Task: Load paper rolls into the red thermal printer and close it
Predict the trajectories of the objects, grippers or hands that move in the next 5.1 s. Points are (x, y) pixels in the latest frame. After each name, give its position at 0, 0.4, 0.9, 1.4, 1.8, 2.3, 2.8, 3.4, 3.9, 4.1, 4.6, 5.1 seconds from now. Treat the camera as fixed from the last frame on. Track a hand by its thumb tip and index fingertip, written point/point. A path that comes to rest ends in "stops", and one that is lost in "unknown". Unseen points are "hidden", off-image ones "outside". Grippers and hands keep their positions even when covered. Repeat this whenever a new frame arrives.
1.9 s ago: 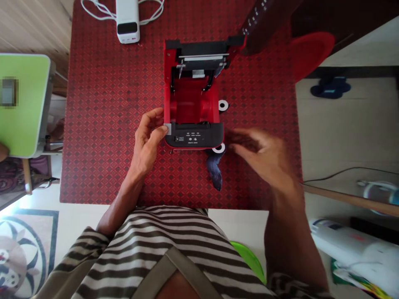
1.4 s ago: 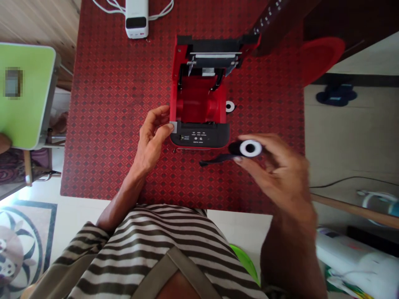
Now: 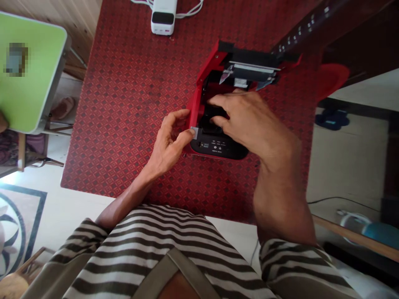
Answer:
red and black thermal printer: (223, 108) (223, 107) (228, 109) (228, 115) (224, 117) (223, 117) (223, 117) (221, 118) (222, 118) (222, 118) (221, 113) (224, 108)
black paper roll with white end: (216, 111) (215, 116) (217, 116) (215, 125) hidden hidden hidden hidden hidden hidden (214, 118) (214, 114)
left hand: (194, 128)/(191, 116) (195, 128)/(192, 117) (211, 84)/(196, 62) (235, 115)/(225, 95) (210, 138)/(209, 118) (210, 164)/(207, 121) (197, 142)/(198, 108) (193, 134)/(191, 113) (190, 130)/(191, 112) (189, 129)/(189, 111) (187, 131)/(187, 111) (190, 132)/(188, 116)
right hand: (214, 119)/(204, 115) (210, 139)/(202, 134) (216, 129)/(205, 132) (221, 141)/(206, 140) (221, 139)/(212, 143) (221, 137)/(214, 140) (231, 145)/(244, 121) (240, 146)/(264, 122) (241, 146)/(267, 121) (242, 148)/(271, 122) (243, 148)/(276, 123) (212, 119)/(205, 116)

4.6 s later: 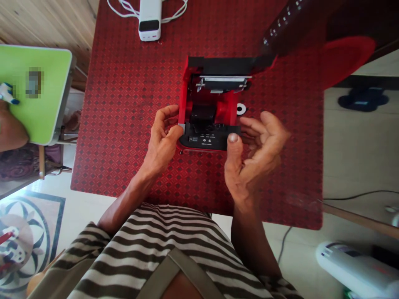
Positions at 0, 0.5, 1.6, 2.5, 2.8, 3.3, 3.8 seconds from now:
black paper roll with white end: (204, 113) (205, 109) (210, 105) (229, 154) (231, 153) (238, 153) (237, 154)
right hand: (232, 139)/(258, 110) (203, 114)/(196, 112) (210, 114)/(203, 107) (219, 156)/(223, 148) (222, 156)/(226, 149) (231, 159)/(237, 140) (222, 118)/(230, 102)

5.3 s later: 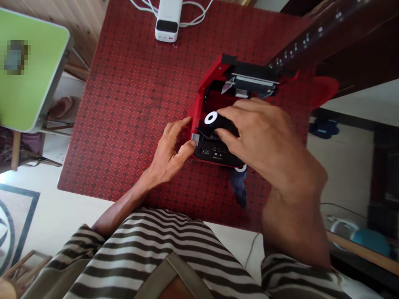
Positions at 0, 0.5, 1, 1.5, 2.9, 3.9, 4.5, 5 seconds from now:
red and black thermal printer: (224, 116) (226, 114) (226, 113) (226, 113) (226, 124) (229, 125) (226, 125) (229, 118)
left hand: (195, 143)/(196, 119) (207, 141)/(208, 132) (206, 127)/(203, 130) (212, 123)/(204, 125) (217, 155)/(213, 126) (193, 141)/(192, 113) (193, 138)/(190, 115) (191, 137)/(191, 115)
right hand: (220, 126)/(211, 131) (218, 126)/(210, 131) (215, 118)/(205, 125) (224, 121)/(203, 125) (222, 150)/(211, 145) (246, 160)/(255, 149) (256, 160)/(272, 145) (272, 150)/(265, 138)

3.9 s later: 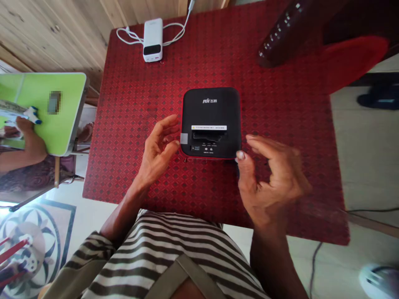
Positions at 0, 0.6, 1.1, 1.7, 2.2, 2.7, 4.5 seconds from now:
red and black thermal printer: (211, 122) (212, 122) (212, 116) (209, 115) (211, 114) stops
black paper roll with white end: hidden hidden (205, 126) (205, 118) (212, 119) (285, 98) (243, 113)
right hand: (237, 153)/(238, 140) (247, 151)/(249, 133) (257, 139)/(244, 128) (190, 123)/(198, 125) (205, 125)/(201, 120) (273, 96)/(271, 92) unknown

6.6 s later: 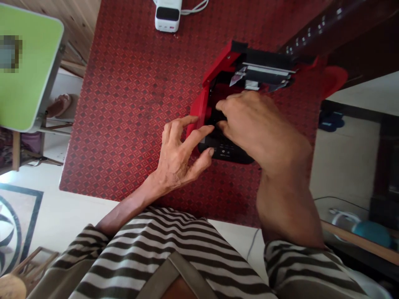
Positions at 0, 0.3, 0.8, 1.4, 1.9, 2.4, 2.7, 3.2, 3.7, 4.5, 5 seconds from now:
red and black thermal printer: (232, 110) (231, 108) (234, 109) (242, 110) (241, 118) (235, 120) (233, 120) (233, 122) (232, 120) (233, 109) (232, 108)
black paper roll with white end: (221, 118) (220, 114) (226, 120) (231, 122) (228, 128) hidden hidden hidden hidden (223, 119) (220, 114)
left hand: (213, 152)/(213, 129) (213, 153)/(212, 130) (213, 153)/(212, 129) (210, 117)/(208, 70) (244, 113)/(256, 92) (214, 176)/(221, 126) (213, 172)/(217, 128) (204, 141)/(201, 107) (200, 140)/(200, 111) (201, 136)/(196, 112) (200, 138)/(195, 111)
right hand: (211, 117)/(222, 123) (215, 118)/(214, 123) (226, 131)/(215, 140) (233, 146)/(224, 143) (235, 147)/(223, 144) (233, 148)/(220, 141) (235, 147)/(222, 141) (261, 150)/(271, 132) (257, 154)/(261, 133) (273, 138)/(274, 121) (217, 116)/(212, 112)

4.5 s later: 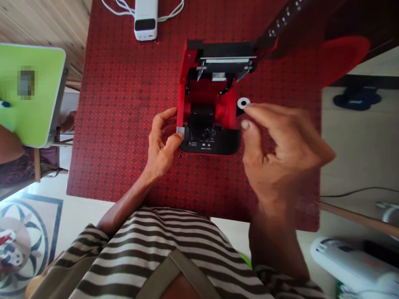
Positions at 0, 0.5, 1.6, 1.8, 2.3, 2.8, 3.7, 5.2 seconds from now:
black paper roll with white end: (203, 115) (204, 109) (257, 138) (270, 145) (237, 150) (234, 153) stops
black paper roll with white end: (242, 106) (242, 106) (242, 106) (242, 106) (242, 106) (242, 106) (242, 105) (210, 104)
left hand: (182, 134)/(178, 111) (182, 135)/(177, 111) (181, 134)/(177, 111) (180, 134)/(178, 110) (180, 134)/(180, 110) (182, 133)/(178, 110) (181, 133)/(179, 111) (181, 133)/(198, 128)
right hand: (247, 127)/(240, 110) (202, 112)/(196, 108) unknown

